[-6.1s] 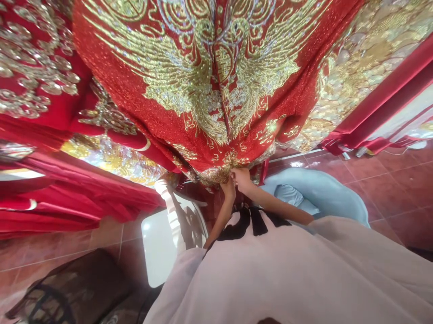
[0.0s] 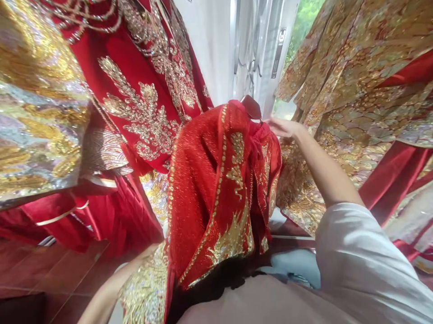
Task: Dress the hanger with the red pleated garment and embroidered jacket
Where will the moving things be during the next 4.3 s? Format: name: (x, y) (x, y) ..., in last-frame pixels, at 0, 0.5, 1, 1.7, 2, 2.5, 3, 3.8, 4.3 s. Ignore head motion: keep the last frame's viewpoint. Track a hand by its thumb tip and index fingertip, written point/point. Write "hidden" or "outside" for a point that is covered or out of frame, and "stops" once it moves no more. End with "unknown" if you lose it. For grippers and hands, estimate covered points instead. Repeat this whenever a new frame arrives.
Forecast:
red pleated skirt: (223, 184) (234, 184) (242, 173) (248, 181) (250, 181) (249, 175) (248, 177) (246, 176) (250, 177)
right hand: (264, 116)/(259, 129) (275, 117)/(278, 127) (243, 163)/(247, 167) (237, 231)/(242, 234) (248, 179)/(242, 177) (244, 175)/(239, 177) (241, 189)/(243, 196) (282, 146)/(281, 145) unknown

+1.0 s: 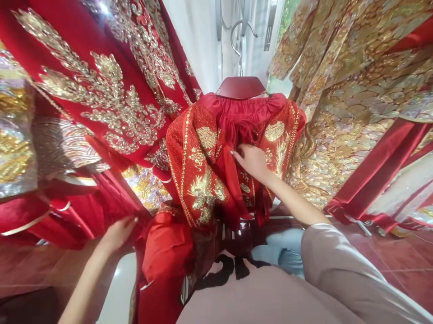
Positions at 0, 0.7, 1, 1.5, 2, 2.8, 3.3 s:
red pleated skirt: (233, 162) (241, 170) (242, 170) (241, 163) (240, 166) (238, 165) (242, 166)
right hand: (234, 151)/(239, 156) (232, 219)/(237, 221) (240, 168)/(234, 167) (235, 164)/(231, 166) (234, 178)/(236, 185) (275, 130)/(274, 130) unknown

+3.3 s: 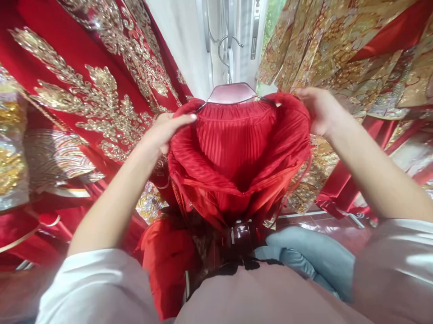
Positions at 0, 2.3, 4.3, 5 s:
red pleated skirt: (237, 167) (230, 205) (233, 179) (248, 178)
left hand: (189, 112)/(192, 121) (186, 184)/(183, 181) (216, 145)/(218, 139) (275, 86)/(267, 94)

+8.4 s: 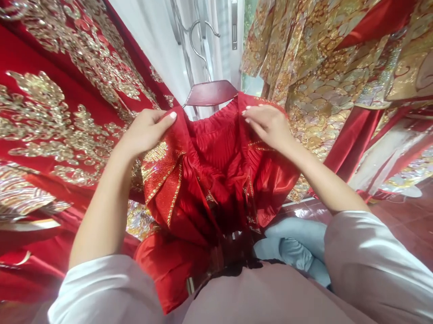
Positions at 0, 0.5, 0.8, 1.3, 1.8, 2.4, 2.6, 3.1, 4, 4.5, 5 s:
red pleated skirt: (216, 176) (217, 175) (212, 175) (217, 167) (216, 169) (217, 165) (220, 164) (218, 167) (216, 163) (218, 160) (217, 159)
left hand: (178, 116)/(175, 126) (223, 96)/(219, 75) (219, 92)/(217, 76) (239, 191)/(227, 167) (223, 221)/(220, 217) (225, 217)/(216, 211) (228, 217)/(226, 215) (222, 217)/(226, 213) (217, 207)/(216, 205) unknown
right hand: (247, 122)/(241, 120) (242, 142)/(238, 132) (235, 148)/(227, 141) (285, 180)/(286, 167) (275, 196)/(271, 191) (228, 204)/(228, 210) (227, 207)/(228, 212) (223, 216)/(223, 217) (214, 205)/(216, 210) (216, 178)/(212, 183) (212, 187)/(210, 194)

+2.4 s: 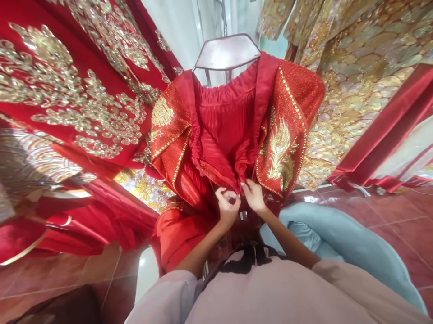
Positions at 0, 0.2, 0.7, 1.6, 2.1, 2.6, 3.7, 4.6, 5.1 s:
left hand: (237, 196)/(228, 190) (240, 197)/(238, 194) (234, 196)/(238, 193) (229, 187)/(227, 185) unknown
right hand: (241, 184)/(241, 190) (240, 187)/(240, 192) (235, 195)/(234, 196) (227, 184)/(229, 188) (230, 156)/(226, 161) (226, 165)/(224, 172) (236, 178)/(236, 179) (236, 179)/(237, 186) (231, 185)/(232, 176)

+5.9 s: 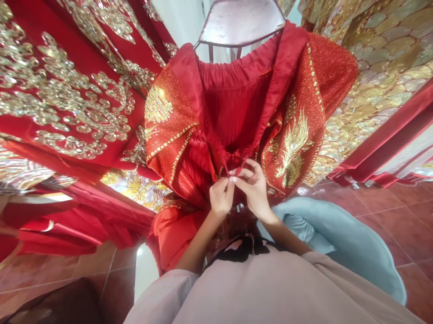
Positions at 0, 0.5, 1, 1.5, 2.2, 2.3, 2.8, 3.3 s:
red pleated skirt: (233, 131) (236, 137) (244, 151) (237, 156) (240, 156) (244, 153) (244, 153) (245, 148)
left hand: (232, 179)/(230, 193) (240, 176)/(231, 193) (123, 83)/(123, 116) (184, 93)/(169, 107) (192, 93)/(193, 92) (209, 82)/(206, 82) (231, 102)/(229, 111) (215, 105)/(215, 110)
right hand: (232, 178)/(244, 162) (258, 168)/(253, 167) (402, 67)/(363, 81) (279, 62)/(274, 56) (253, 124)/(249, 124) (251, 102)/(241, 108) (235, 98)/(222, 98) (253, 98)/(253, 101)

